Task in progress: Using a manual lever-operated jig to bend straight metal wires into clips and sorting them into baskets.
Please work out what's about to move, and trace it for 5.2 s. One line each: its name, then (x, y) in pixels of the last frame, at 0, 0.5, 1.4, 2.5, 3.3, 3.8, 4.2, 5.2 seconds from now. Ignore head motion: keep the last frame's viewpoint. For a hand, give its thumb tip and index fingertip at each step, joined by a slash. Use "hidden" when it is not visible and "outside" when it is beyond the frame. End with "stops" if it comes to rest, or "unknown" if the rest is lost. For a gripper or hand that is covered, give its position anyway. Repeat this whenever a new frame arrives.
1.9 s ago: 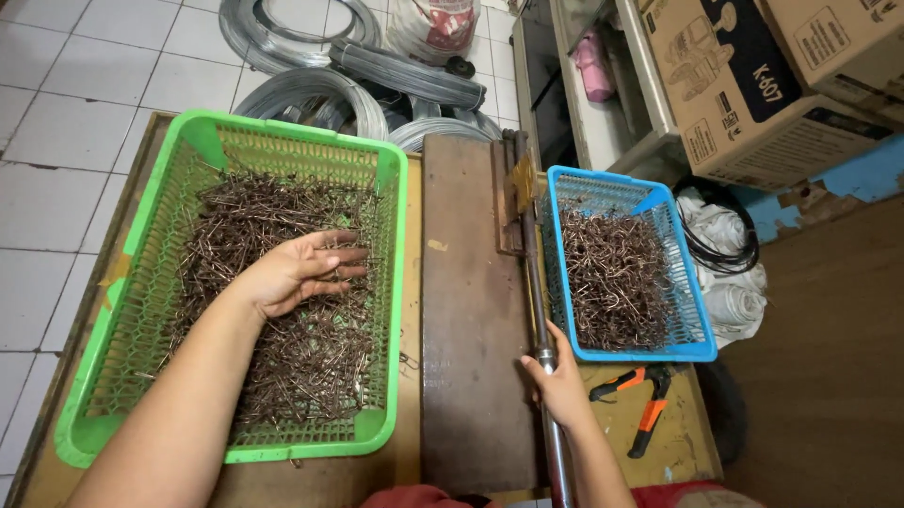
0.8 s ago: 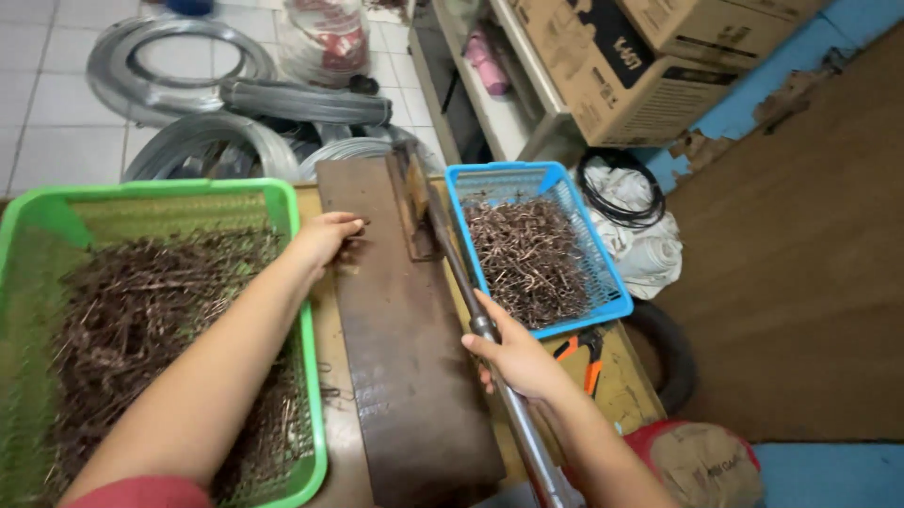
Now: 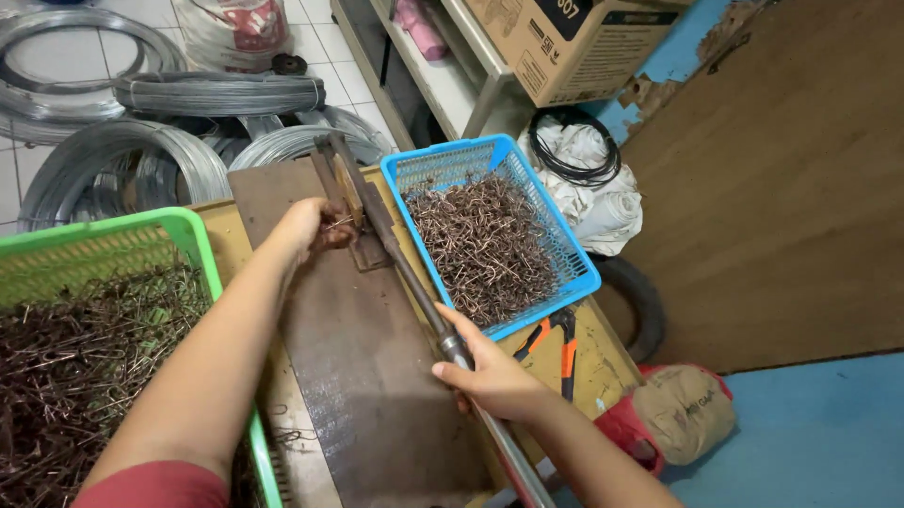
long steel jig lever: (452, 344) (448, 357) (438, 362) (441, 359) (439, 361) (440, 359) (439, 361) (441, 370)
left hand: (337, 214)/(344, 216) (327, 203)/(327, 216) (341, 221)/(345, 227) (492, 325)/(500, 272) (490, 331)/(502, 280) (489, 327)/(502, 272) (458, 274)/(449, 237) (339, 226)/(336, 216)
right hand: (436, 367)/(433, 304) (431, 368)/(436, 312) (421, 372)/(430, 319) (402, 376)/(430, 378) (417, 369)/(424, 358) (418, 364)/(420, 348) (415, 366)/(430, 367) (417, 371)/(435, 319)

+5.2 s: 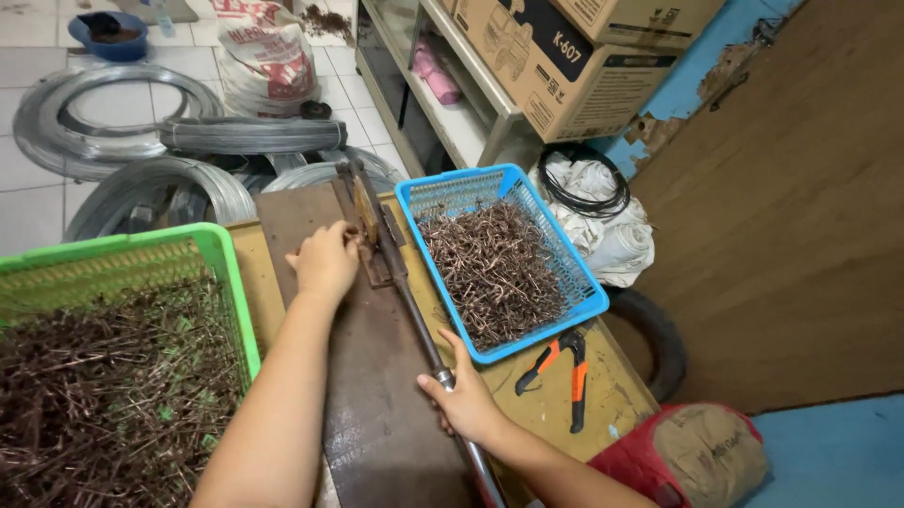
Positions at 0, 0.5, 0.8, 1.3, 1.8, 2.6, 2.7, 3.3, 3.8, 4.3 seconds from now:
long steel jig lever: (444, 378) (446, 365) (453, 328) (457, 335) (445, 376) stops
short copper wire piece: (359, 237) (355, 240) (356, 240) (363, 276) (327, 270) hidden hidden hidden hidden hidden
left hand: (352, 242)/(350, 233) (348, 238)/(352, 235) (350, 240)/(358, 236) (356, 272)/(363, 271) (315, 264)/(325, 267) (294, 269)/(264, 228) (273, 293)/(242, 250) (234, 378)/(212, 381) (223, 396)/(212, 388) (188, 380)/(202, 371)
right hand: (420, 377)/(439, 329) (440, 363)/(433, 317) (441, 336)/(442, 275) (442, 350)/(444, 284) (424, 382)/(437, 322) (425, 379)/(433, 327) (426, 379)/(433, 329) (425, 380)/(428, 331) (428, 381)/(435, 332) (427, 381)/(436, 331)

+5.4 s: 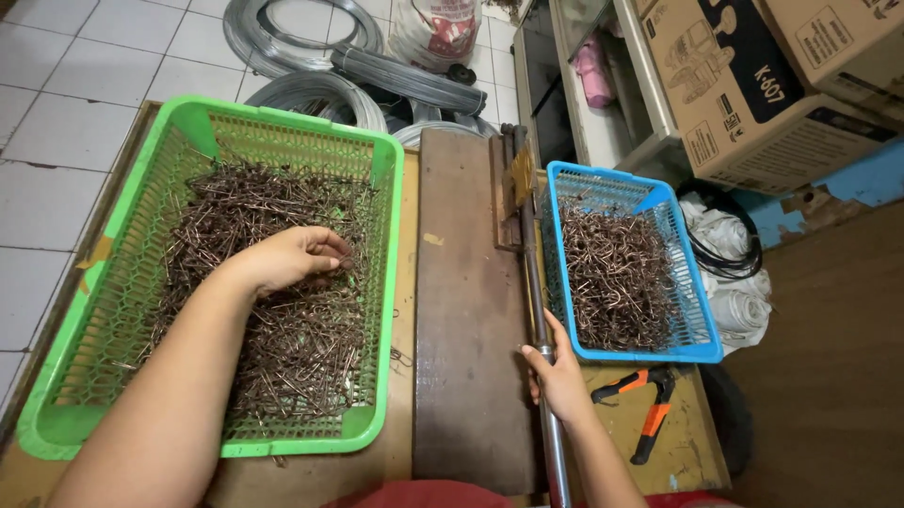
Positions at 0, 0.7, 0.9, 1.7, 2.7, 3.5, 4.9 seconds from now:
long steel jig lever: (544, 353) (556, 352) (581, 326) (587, 322) (576, 333) (572, 335) (556, 347)
short copper wire piece: (349, 261) (396, 223) (459, 206) (487, 199) (493, 204) (494, 210) (505, 209)
left hand: (336, 266)/(351, 257) (391, 229)/(398, 221) (453, 216)/(452, 205) (474, 196)/(481, 196) (484, 201)/(491, 190) (495, 202)/(485, 205) (506, 204)/(500, 211)
right hand: (524, 348)/(543, 308) (539, 349)/(556, 305) (565, 328)/(579, 282) (567, 324)/(582, 276) (557, 333)/(572, 286) (554, 341)/(570, 293) (541, 345)/(558, 304)

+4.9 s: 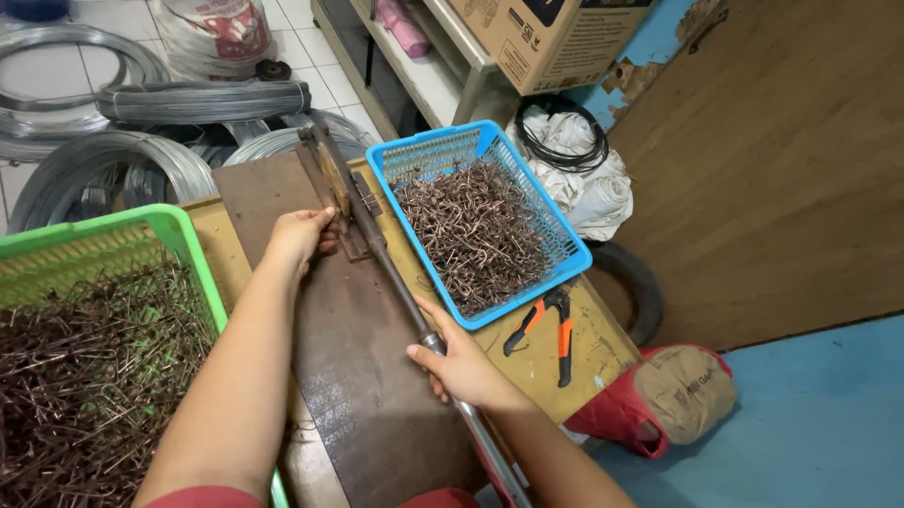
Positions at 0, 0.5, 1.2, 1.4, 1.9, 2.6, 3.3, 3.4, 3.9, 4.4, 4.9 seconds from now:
long steel jig lever: (431, 343) (431, 341) (426, 342) (426, 342) (426, 343) (423, 342) (426, 348) (426, 348) (430, 350) (443, 303) (444, 303)
short copper wire piece: (340, 213) (341, 213) (341, 213) (341, 213) (341, 213) (334, 212) (329, 212) (330, 213) (332, 213) (337, 227) (342, 234)
left hand: (335, 209)/(335, 217) (470, 292)/(470, 235) (474, 290)/(476, 234) (473, 289)/(474, 236) (473, 290)/(476, 237) (425, 243)/(410, 212) (321, 209)/(320, 208) (323, 210)/(324, 211) (322, 214)/(319, 210) (329, 228)/(330, 221) (333, 236)/(334, 227)
right hand: (413, 351)/(416, 298) (411, 347)/(415, 323) (413, 350)/(417, 335) (419, 346)/(416, 338) (423, 347)/(415, 341) (420, 348)/(411, 340) (408, 351)/(418, 329) (406, 351)/(416, 327) (407, 355)/(424, 307) (429, 317)/(432, 261) (427, 318)/(431, 264)

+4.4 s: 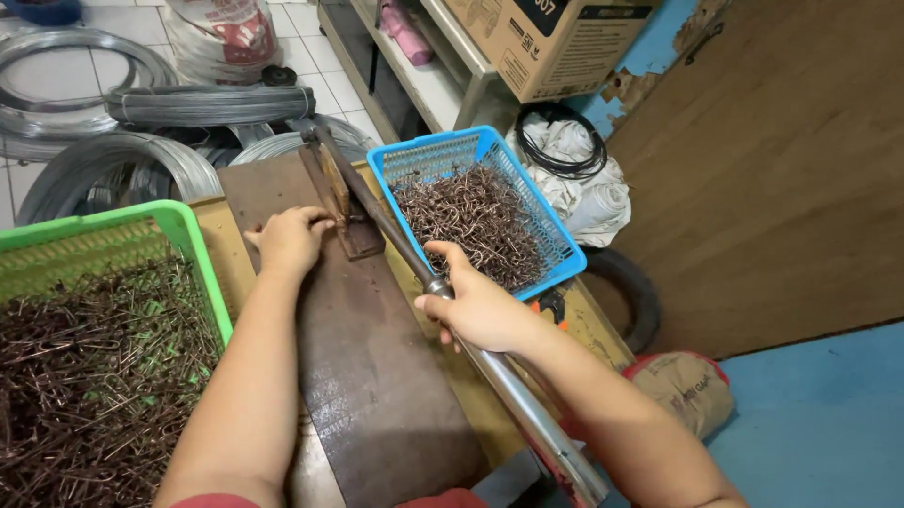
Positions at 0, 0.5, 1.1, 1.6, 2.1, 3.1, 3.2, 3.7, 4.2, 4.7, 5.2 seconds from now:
long steel jig lever: (436, 289) (437, 289) (425, 338) stops
short copper wire piece: (338, 223) (343, 229) (283, 239) (366, 215) hidden hidden hidden hidden hidden hidden hidden
left hand: (330, 223)/(331, 216) (334, 231)/(334, 222) (255, 250)/(257, 239) (360, 202)/(339, 170) (279, 292)/(277, 268) (448, 253)/(432, 184) (459, 256)/(440, 186) (457, 227)/(446, 189) (441, 162)/(428, 147) (453, 230)/(413, 182) (488, 273)/(477, 241)
right hand: (423, 303)/(427, 252) (421, 304)/(426, 255) (412, 348)/(418, 300) (407, 343)/(418, 298) (407, 339)/(423, 295) (474, 244)/(474, 197) (475, 245)/(476, 200) (494, 222)/(502, 188) (487, 178)/(486, 147) (517, 269)/(512, 229) (480, 190)/(477, 150)

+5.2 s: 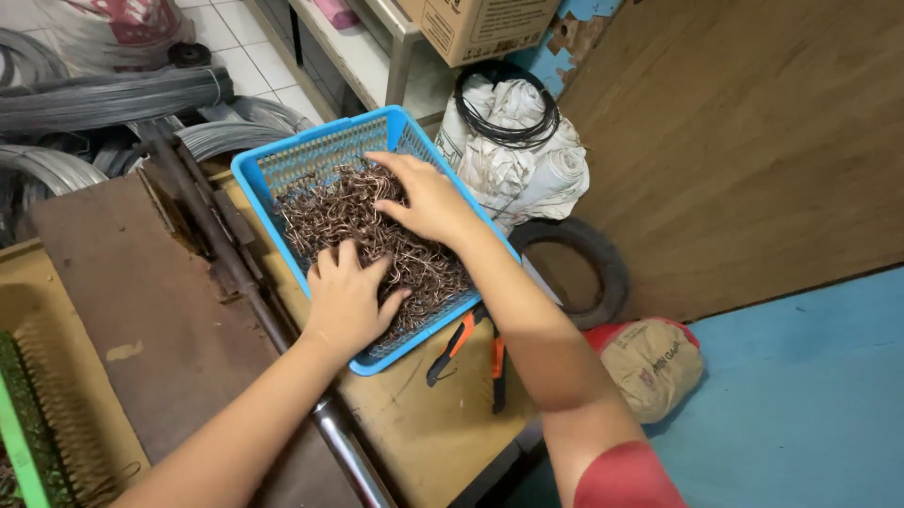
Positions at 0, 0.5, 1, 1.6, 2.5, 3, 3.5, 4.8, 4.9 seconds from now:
left hand: (401, 300)/(385, 262) (393, 280)/(368, 245) (366, 238)/(339, 186) (388, 234)/(337, 191) (367, 209)/(325, 174) (373, 280)/(370, 219) (356, 281)/(355, 246) outside outside
right hand: (374, 202)/(363, 152) (383, 150)/(376, 142) (407, 254)/(405, 191) (436, 240)/(422, 217) (432, 266)/(421, 226) (434, 286)/(408, 252) (378, 320)/(367, 299) (320, 392)/(338, 346) (321, 393)/(340, 349)

